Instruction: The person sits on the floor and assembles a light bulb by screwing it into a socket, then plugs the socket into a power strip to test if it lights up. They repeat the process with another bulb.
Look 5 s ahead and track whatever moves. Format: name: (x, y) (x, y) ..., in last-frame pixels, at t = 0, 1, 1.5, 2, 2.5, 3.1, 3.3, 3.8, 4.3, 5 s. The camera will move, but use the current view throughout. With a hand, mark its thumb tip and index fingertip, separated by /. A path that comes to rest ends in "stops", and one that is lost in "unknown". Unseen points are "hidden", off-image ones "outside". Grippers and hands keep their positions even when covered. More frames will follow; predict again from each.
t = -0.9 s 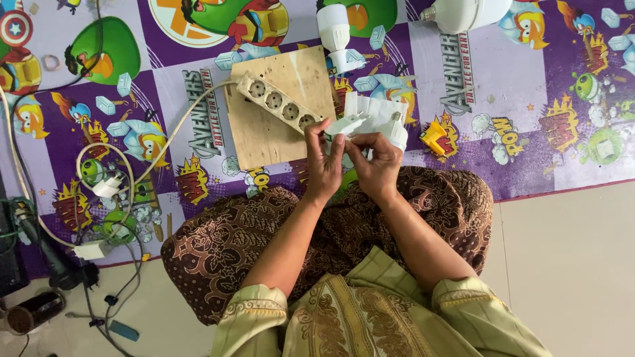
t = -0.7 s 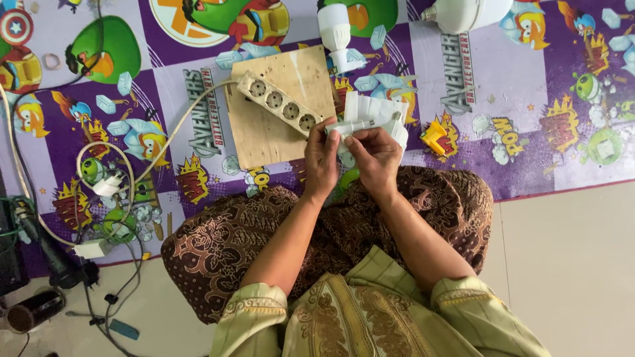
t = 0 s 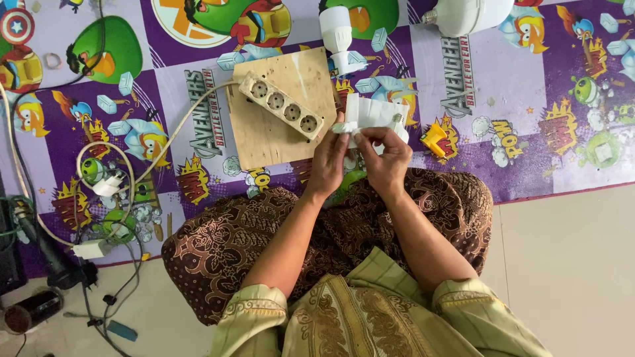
white plug-in lamp socket: (348, 130) (345, 137) (347, 140) (337, 134) (338, 132) (337, 141) (340, 148) (331, 131) (317, 120) (332, 151)
medium white LED bulb: (398, 133) (398, 133) (398, 133) (398, 133) (398, 133) (398, 133) (398, 133) (385, 133) (391, 122) (406, 116)
left hand: (345, 136)/(349, 114) (354, 147)/(349, 120) (353, 147)/(352, 119) (342, 138)/(337, 117) (332, 134)/(341, 118) (328, 144)/(353, 125) (347, 154)/(357, 124) (331, 128)/(338, 130) (309, 121)/(321, 123) (324, 153)/(346, 145)
right hand: (360, 136)/(363, 132) (367, 134)/(370, 133) (369, 130)/(371, 127) (347, 149)/(349, 147) (357, 140)/(360, 138) (349, 150)/(350, 145) (352, 148)/(353, 140) (363, 155)/(401, 110) (382, 139)/(416, 108) (411, 136)/(433, 109)

